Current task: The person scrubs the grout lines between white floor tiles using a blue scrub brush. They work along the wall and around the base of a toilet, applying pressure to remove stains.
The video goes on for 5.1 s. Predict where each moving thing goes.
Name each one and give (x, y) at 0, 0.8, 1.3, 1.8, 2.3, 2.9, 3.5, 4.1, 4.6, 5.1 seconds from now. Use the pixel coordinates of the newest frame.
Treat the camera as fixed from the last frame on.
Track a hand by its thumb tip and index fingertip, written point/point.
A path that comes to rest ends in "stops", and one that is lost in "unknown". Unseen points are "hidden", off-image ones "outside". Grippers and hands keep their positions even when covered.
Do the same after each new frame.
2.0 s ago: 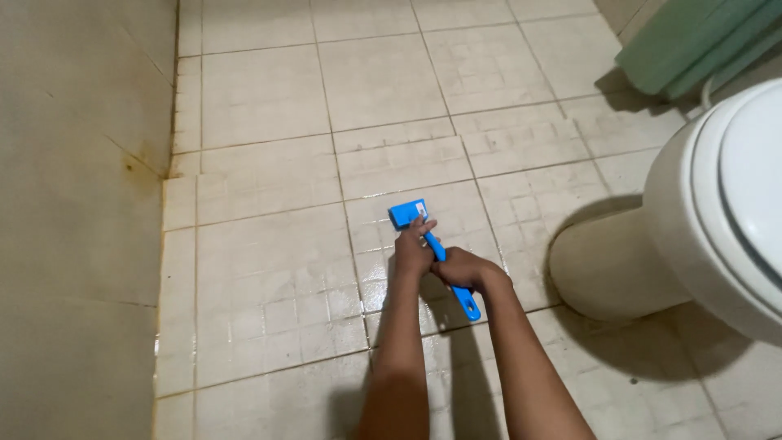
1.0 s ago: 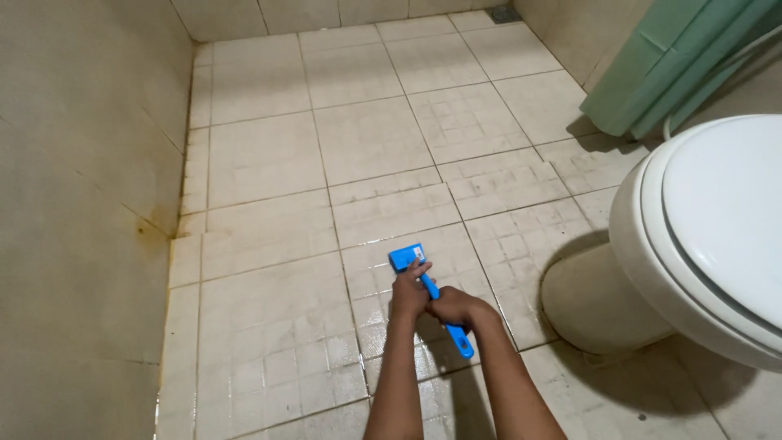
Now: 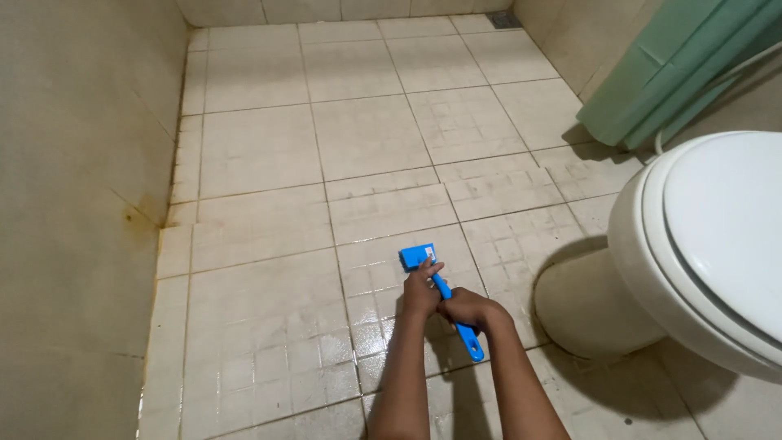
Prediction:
blue scrub brush: (444, 291) (451, 289) (399, 289) (438, 288) (390, 294) (449, 293) (442, 294) (432, 294) (437, 294) (452, 299)
left hand: (441, 285)/(441, 264) (446, 285)/(449, 263) (398, 282)/(393, 261) (433, 278)/(431, 261) (388, 283)/(383, 265) (440, 287)/(445, 266) (441, 285)/(440, 266) (431, 286)/(431, 266) (435, 287)/(436, 265) (453, 290)/(454, 272)
right hand: (442, 311)/(447, 317) (451, 310)/(454, 316) (398, 309)/(404, 315) (439, 309)/(433, 312) (392, 316)/(397, 319) (446, 312)/(451, 319) (438, 312)/(441, 318) (429, 314)/(433, 320) (432, 314)/(437, 319) (451, 319)/(452, 327)

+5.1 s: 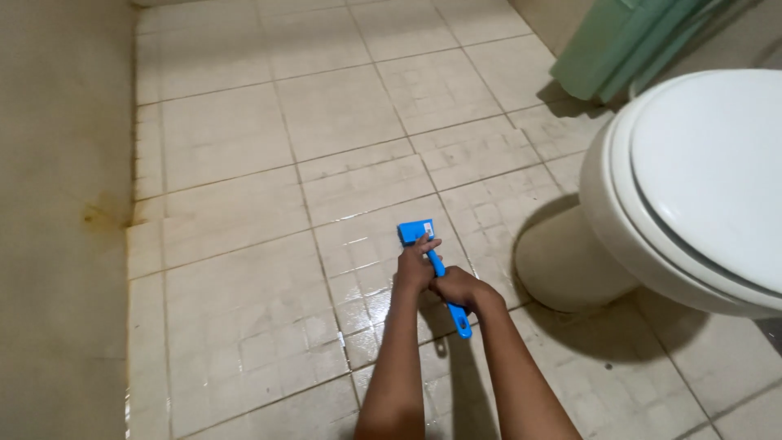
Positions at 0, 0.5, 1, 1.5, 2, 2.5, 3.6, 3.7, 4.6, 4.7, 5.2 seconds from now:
blue scrub brush: (437, 268) (433, 264) (467, 268) (428, 264) (474, 265) (438, 264) (449, 264) (440, 264) (429, 262) (454, 269) (443, 262)
left hand: (438, 259)/(438, 241) (426, 258)/(433, 237) (455, 261)/(466, 241) (426, 255)/(428, 236) (465, 258)/(472, 239) (437, 254)/(437, 236) (447, 257)/(448, 237) (437, 255)/(438, 237) (426, 257)/(429, 235) (448, 265)/(456, 244) (438, 259)/(445, 234)
right hand: (437, 287)/(439, 294) (426, 282)/(434, 291) (460, 284)/(463, 292) (423, 282)/(427, 288) (466, 281)/(471, 290) (427, 279)/(432, 289) (441, 282)/(450, 289) (435, 284)/(441, 290) (419, 281)/(427, 290) (441, 286)/(447, 297) (433, 279)/(441, 287)

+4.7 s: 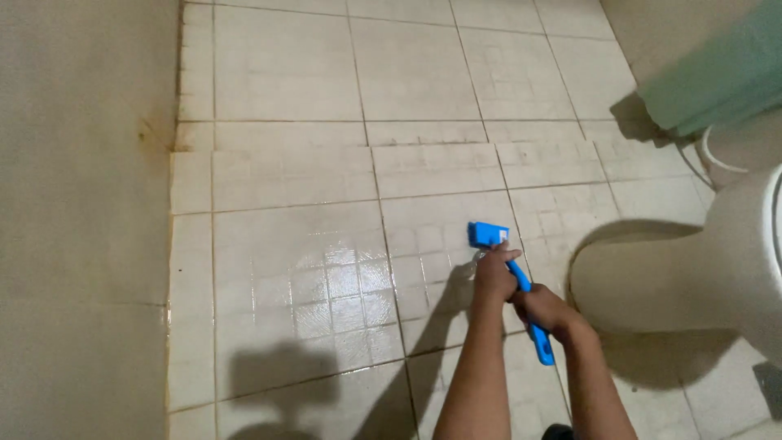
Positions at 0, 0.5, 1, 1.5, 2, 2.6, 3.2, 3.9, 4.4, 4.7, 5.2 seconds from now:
blue scrub brush: (520, 280) (511, 270) (452, 248) (438, 248) (504, 233) (439, 223) (489, 229) (521, 244) (500, 233) (530, 248) (501, 234)
left hand: (507, 272)/(521, 253) (499, 264)/(512, 241) (444, 231)/(444, 217) (436, 238)/(437, 223) (502, 215)/(509, 209) (427, 204)/(435, 196) (477, 212)/(486, 200) (512, 229)/(519, 216) (494, 219)/(504, 209) (520, 231)/(533, 222) (493, 216)/(501, 199)
right hand: (511, 296)/(513, 308) (505, 287)/(509, 296) (458, 266)/(457, 269) (448, 270)/(440, 271) (502, 249)/(500, 256) (438, 237)/(441, 247) (492, 241)/(488, 249) (523, 252)/(520, 264) (498, 242)/(497, 253) (526, 256)/(522, 266) (497, 246)/(494, 256)

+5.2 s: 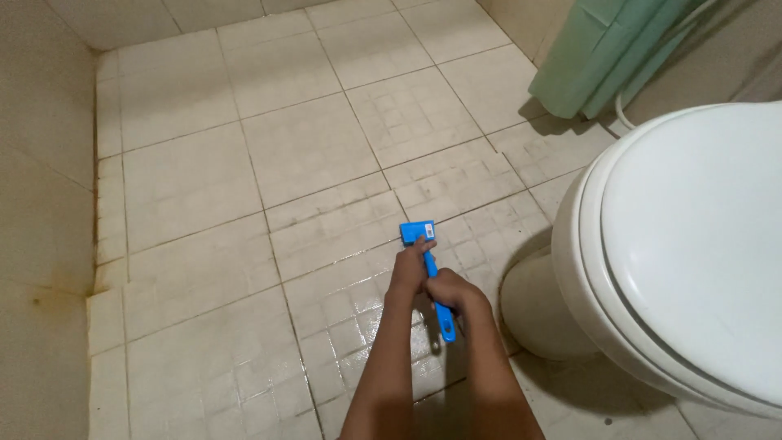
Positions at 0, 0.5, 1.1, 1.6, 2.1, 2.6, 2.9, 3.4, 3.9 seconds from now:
blue scrub brush: (433, 271) (486, 274) (461, 266) (482, 269) (483, 272) (469, 269) (466, 272) (499, 282) (455, 277)
left hand: (422, 255)/(427, 235) (478, 260)/(488, 243) (454, 256)/(466, 235) (475, 256)/(483, 239) (473, 260)/(485, 241) (456, 257)/(470, 238) (454, 260)/(469, 242) (490, 272)/(502, 253) (447, 262)/(458, 247)
right hand: (426, 287)/(429, 298) (479, 287)/(477, 297) (454, 281)/(455, 294) (473, 283)/(470, 291) (475, 286)/(474, 299) (464, 287)/(465, 296) (458, 288)/(459, 300) (491, 298)/(493, 308) (443, 293)/(447, 303)

